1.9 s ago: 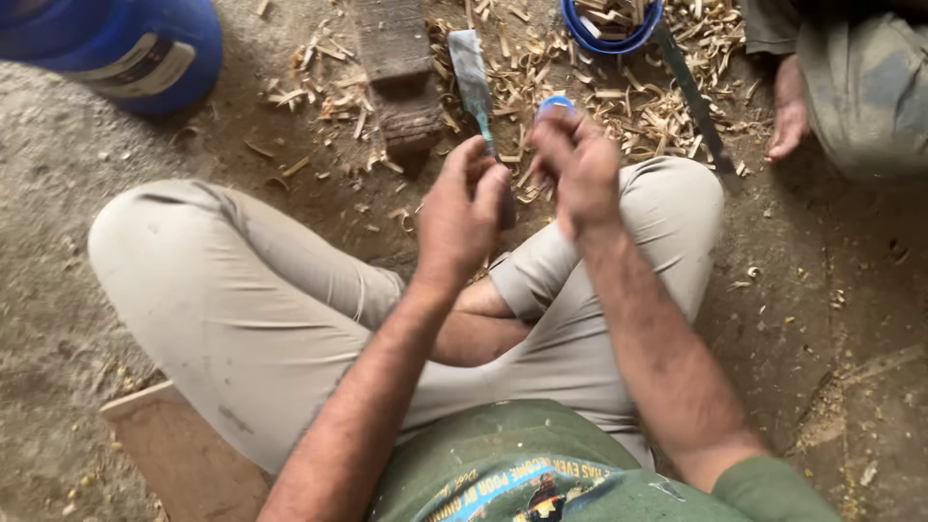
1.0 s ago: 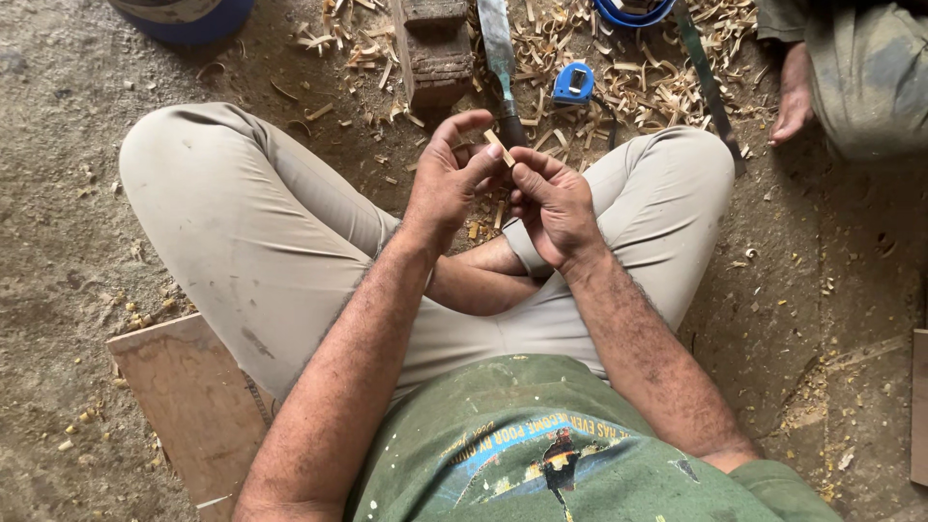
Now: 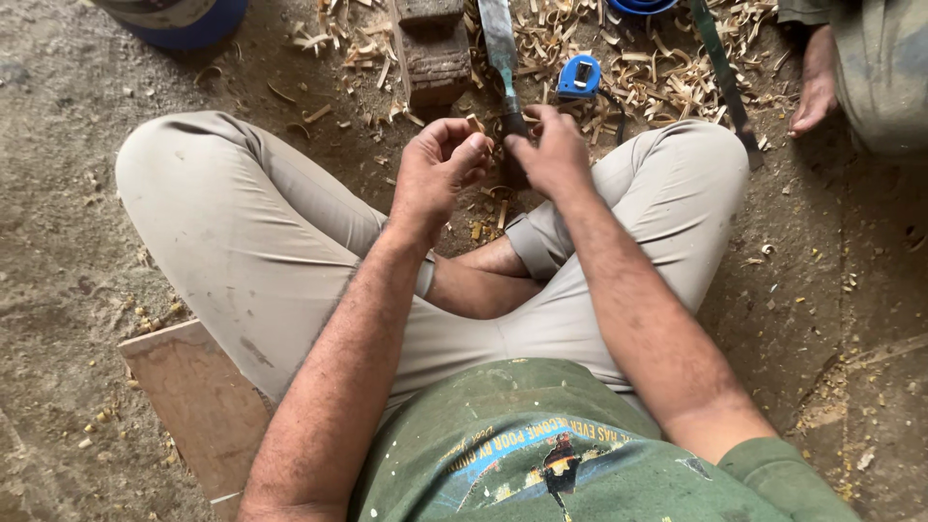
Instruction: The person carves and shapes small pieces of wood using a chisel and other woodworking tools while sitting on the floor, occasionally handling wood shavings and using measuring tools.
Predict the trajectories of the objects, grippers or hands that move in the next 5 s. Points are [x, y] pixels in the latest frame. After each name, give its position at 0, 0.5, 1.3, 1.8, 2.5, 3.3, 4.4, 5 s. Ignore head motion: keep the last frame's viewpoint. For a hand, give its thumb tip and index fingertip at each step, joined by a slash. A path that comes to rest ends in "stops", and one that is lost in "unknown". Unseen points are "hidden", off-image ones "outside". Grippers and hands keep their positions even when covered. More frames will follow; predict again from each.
wide chisel with turquoise neck and dark handle: [509, 86] [514, 75] [536, 152] [532, 154] [537, 152] [540, 153] [479, 184] [477, 183]
small thin wooden peg: [477, 128] [460, 118] [451, 107] [428, 62] [428, 52] [430, 43] [432, 54] [432, 54]
left hand: [483, 137]/[481, 129] [468, 130]/[464, 120] [448, 108]/[452, 88] [428, 73]/[415, 52] [431, 63]/[423, 64] [420, 52]/[416, 42] [458, 93]/[455, 105] [458, 91]/[456, 104]
right hand: [510, 135]/[527, 108] [509, 123]/[533, 100] [541, 230]/[543, 184] [533, 223]/[535, 182] [536, 224]/[538, 185] [541, 225]/[540, 186] [507, 236]/[499, 210] [507, 230]/[499, 207]

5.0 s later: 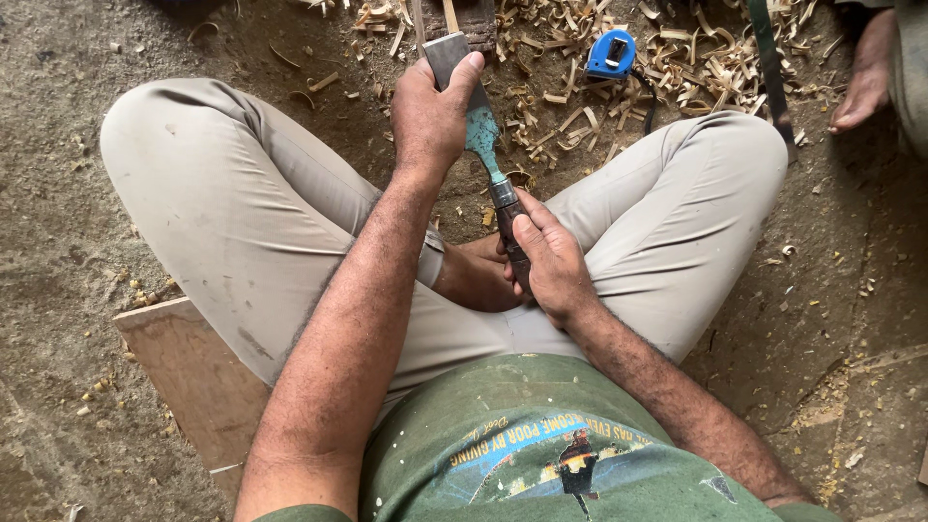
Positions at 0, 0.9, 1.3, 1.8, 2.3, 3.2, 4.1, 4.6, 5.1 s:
wide chisel with turquoise neck and dark handle: [493, 168] [478, 149] [478, 144] [469, 119] [517, 132] [581, 125] [583, 122] [537, 142] [498, 155]
small thin wooden peg: [450, 16] [450, 16] [450, 16] [450, 16] [450, 16] [541, 153] [460, 17] [457, 11] [455, 6]
left hand: [476, 58]/[472, 72] [475, 110]/[475, 123] [477, 98]/[469, 114] [471, 83]/[470, 94] [416, 49]/[424, 69] [552, 167]/[546, 153] [466, 31]/[454, 33] [445, 6]/[406, 0] [501, 58]/[404, 23]
right hand: [520, 219]/[512, 190] [509, 213]/[503, 173] [510, 194]/[503, 157] [494, 178]/[493, 137] [554, 187]/[541, 150] [567, 187]/[554, 185] [542, 191]/[557, 159] [555, 203]/[562, 159] [520, 220]/[523, 176]

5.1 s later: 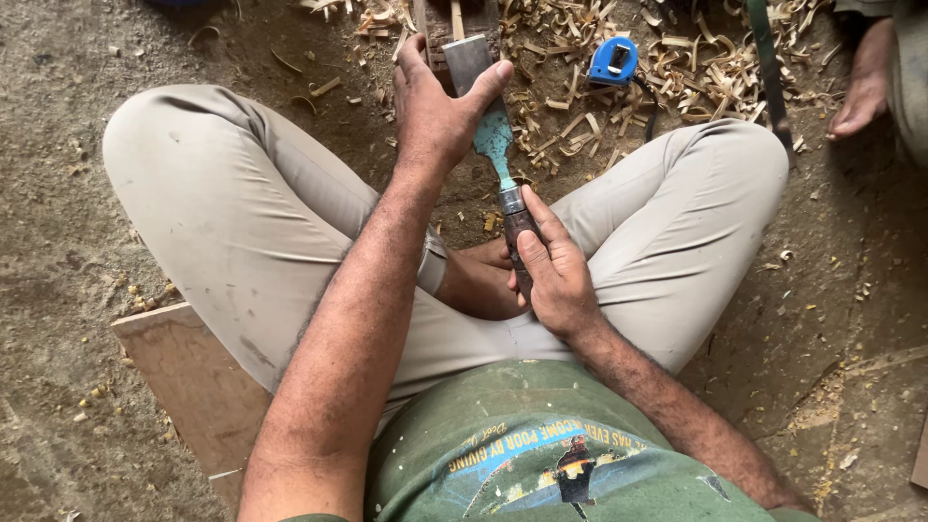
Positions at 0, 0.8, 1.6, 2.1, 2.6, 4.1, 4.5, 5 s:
wide chisel with turquoise neck and dark handle: [502, 170] [492, 157] [559, 133] [560, 160] [564, 162] [478, 144] [479, 133] [554, 155]
left hand: [505, 72]/[407, 35] [503, 55]/[410, 14] [399, 9]/[377, 3] [463, 34]/[448, 25] [472, 51]/[464, 44] [490, 39]/[400, 7] [483, 16]/outside [468, 39]/[443, 34]
right hand: [524, 237]/[527, 191] [506, 217]/[513, 175] [578, 204]/[573, 161] [574, 213]/[573, 177] [577, 215]/[574, 180] [496, 209]/[499, 170] [496, 191]/[501, 150] [574, 207]/[566, 170]

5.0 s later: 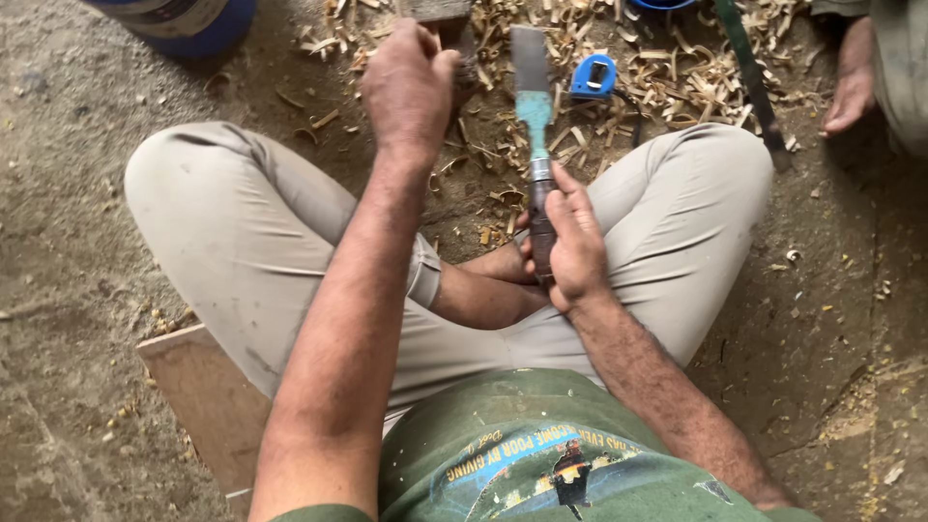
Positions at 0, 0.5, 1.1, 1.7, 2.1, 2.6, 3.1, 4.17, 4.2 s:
wide chisel with turquoise neck and dark handle: [538, 148] [539, 152] [490, 188] [489, 182] [490, 183] [490, 185] [486, 181] [457, 131] [457, 135]
left hand: [454, 51]/[431, 48] [438, 49]/[426, 68] [475, 85]/[399, 69] [482, 89]/[408, 69] [481, 91]/[409, 71] [482, 91]/[411, 72] [479, 88]/[409, 71] [459, 26]/[439, 41] [460, 25]/[436, 38]
right hand: [559, 194]/[552, 163] [559, 195]/[552, 168] [521, 241]/[515, 205] [517, 236]/[511, 202] [520, 237]/[512, 204] [519, 237]/[511, 205] [516, 233]/[509, 202] [467, 172]/[470, 143] [466, 172]/[469, 142]

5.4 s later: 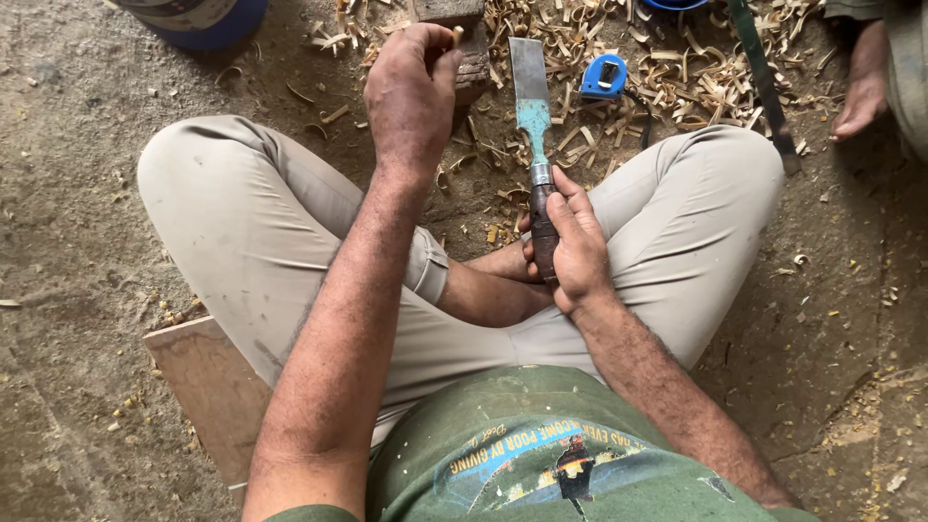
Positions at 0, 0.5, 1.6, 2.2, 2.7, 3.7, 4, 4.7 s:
wide chisel with turquoise neck and dark handle: [538, 155] [539, 155] [505, 174] [493, 156] [486, 138] [511, 174] [508, 171] [481, 140]
left hand: [451, 50]/[443, 41] [443, 45]/[435, 55] [495, 79]/[409, 56] [492, 64]/[413, 47] [488, 38]/[430, 32] [506, 80]/[417, 54] [506, 77]/[417, 51] [481, 37]/[452, 56]
right hand: [559, 194]/[551, 170] [560, 196]/[553, 171] [529, 231]/[527, 195] [512, 211]/[513, 178] [498, 188]/[501, 159] [536, 229]/[533, 193] [533, 224]/[530, 190] [487, 187]/[494, 157]

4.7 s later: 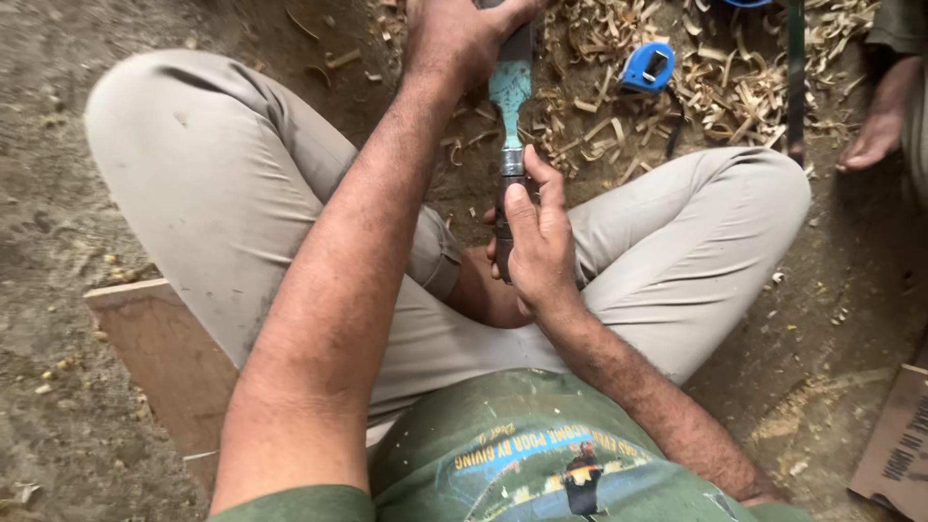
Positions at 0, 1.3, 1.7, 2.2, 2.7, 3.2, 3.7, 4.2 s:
wide chisel with turquoise neck and dark handle: [510, 128] [589, 172] [586, 172] [524, 169] [521, 124] [592, 148] [605, 134] [597, 140]
small thin wooden peg: hidden [509, 16] [504, 12] [499, 7] [499, 7] [499, 7] outside [508, 29]
left hand: [532, 2]/[485, 14] [513, 22]/[500, 15] outside/[480, 3] [546, 53]/outside outside outside [521, 10]/[520, 4] [519, 61]/[515, 10]
right hand: [518, 190]/[526, 153] [601, 225]/[592, 191] [594, 236]/[591, 194] [539, 238]/[541, 195] [531, 194]/[538, 154] [598, 219]/[584, 180] [601, 189]/[578, 186] [596, 184]/[574, 183]

